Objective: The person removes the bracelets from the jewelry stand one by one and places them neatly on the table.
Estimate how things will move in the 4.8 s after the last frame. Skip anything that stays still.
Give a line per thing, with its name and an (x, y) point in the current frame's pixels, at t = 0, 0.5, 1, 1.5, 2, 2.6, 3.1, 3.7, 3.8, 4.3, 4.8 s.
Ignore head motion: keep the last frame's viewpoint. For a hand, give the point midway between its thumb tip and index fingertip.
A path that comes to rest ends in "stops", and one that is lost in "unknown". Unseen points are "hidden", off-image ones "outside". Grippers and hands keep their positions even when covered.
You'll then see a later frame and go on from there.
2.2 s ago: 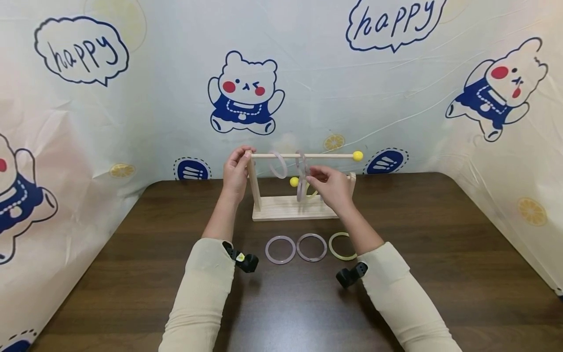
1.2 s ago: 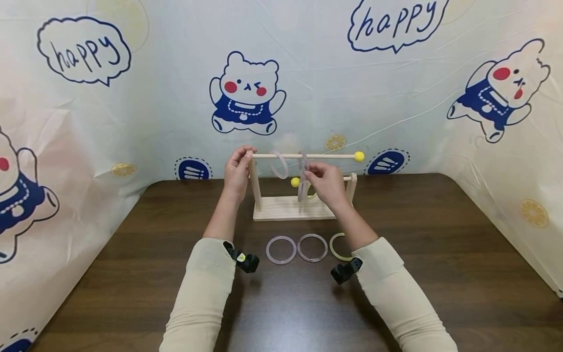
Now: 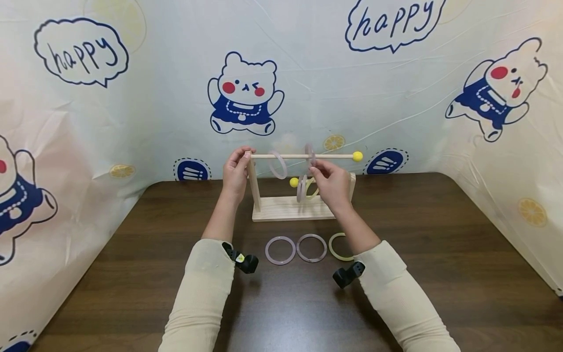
translucent mauve bracelet: (311, 160) (316, 157) (320, 156) (324, 156) (330, 156) (339, 156) (342, 156) (346, 156) (346, 156) (350, 157) (355, 159)
right hand: (303, 164) (308, 162) (311, 161) (314, 162) (321, 162) (329, 162) (333, 163) (337, 165) (337, 165) (341, 165) (345, 164)

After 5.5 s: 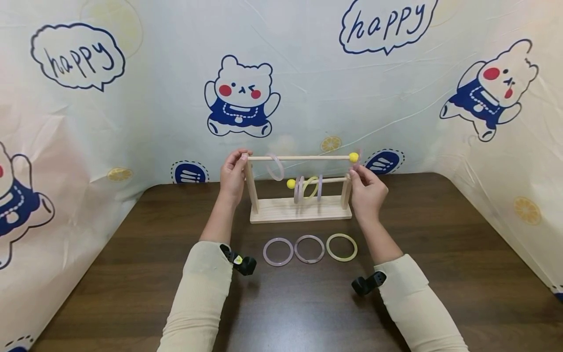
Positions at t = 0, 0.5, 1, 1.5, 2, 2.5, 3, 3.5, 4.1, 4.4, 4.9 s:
translucent mauve bracelet: (355, 162) (360, 165) (362, 166) (366, 170) (368, 174) (370, 179) (369, 185) (371, 194) (368, 201) (368, 206) (370, 214)
right hand: (345, 168) (347, 169) (351, 173) (363, 175) (368, 178) (372, 180) (375, 182) (376, 188) (371, 194) (368, 199) (369, 205)

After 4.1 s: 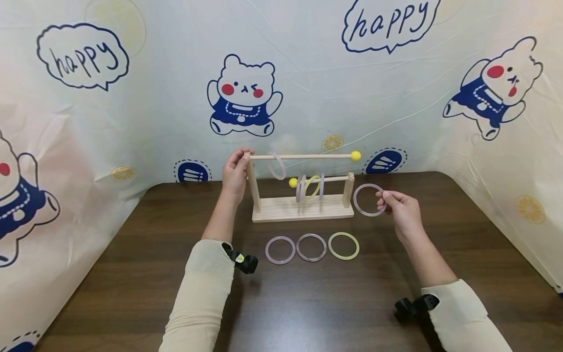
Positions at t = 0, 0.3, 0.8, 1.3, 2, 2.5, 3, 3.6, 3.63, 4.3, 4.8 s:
translucent mauve bracelet: (370, 199) (370, 205) (372, 213) (374, 223) (376, 238) (378, 243) stops
right hand: (373, 193) (371, 197) (371, 204) (371, 212) (371, 225) (372, 230) (371, 231) (373, 234) stops

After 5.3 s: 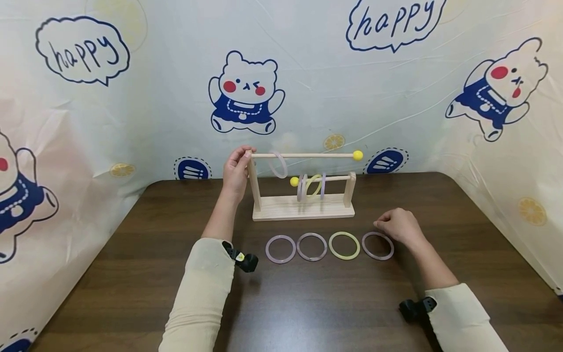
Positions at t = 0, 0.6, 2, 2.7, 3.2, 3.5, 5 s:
translucent pale pink bracelet: (278, 164) (278, 164) (278, 164) (278, 165) (278, 165) (279, 165) (293, 161)
right hand: (369, 225) (351, 215) (291, 170) (274, 166) (272, 168) (273, 167) (286, 165)

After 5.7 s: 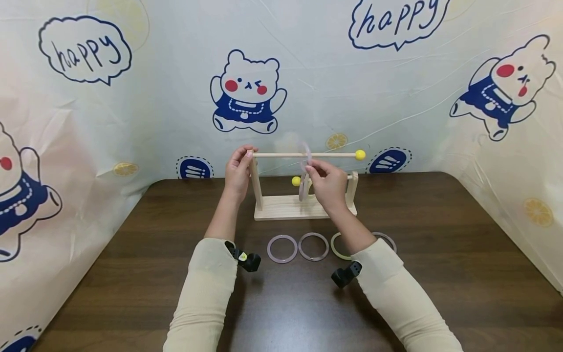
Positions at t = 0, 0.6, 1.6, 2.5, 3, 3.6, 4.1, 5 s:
translucent pale pink bracelet: (307, 158) (317, 158) (329, 156) (336, 158) (338, 158) (343, 157) (348, 157) (355, 158)
right hand: (299, 164) (309, 163) (323, 163) (330, 164) (335, 164) (341, 163) (346, 162) (350, 162)

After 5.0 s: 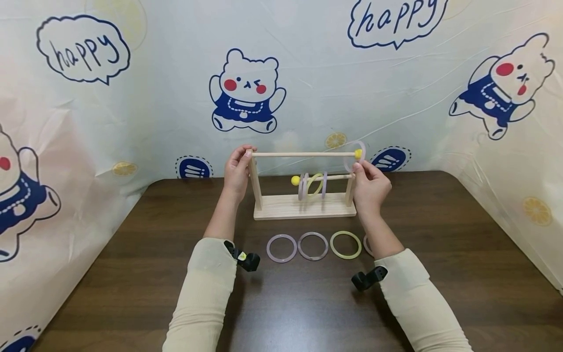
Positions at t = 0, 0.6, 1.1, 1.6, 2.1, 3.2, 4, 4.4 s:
translucent pale pink bracelet: (355, 157) (361, 158) (370, 160) (378, 157) (376, 161) (378, 177) (384, 189) (390, 194)
right hand: (350, 161) (354, 161) (362, 162) (378, 160) (381, 164) (383, 178) (389, 185) (395, 190)

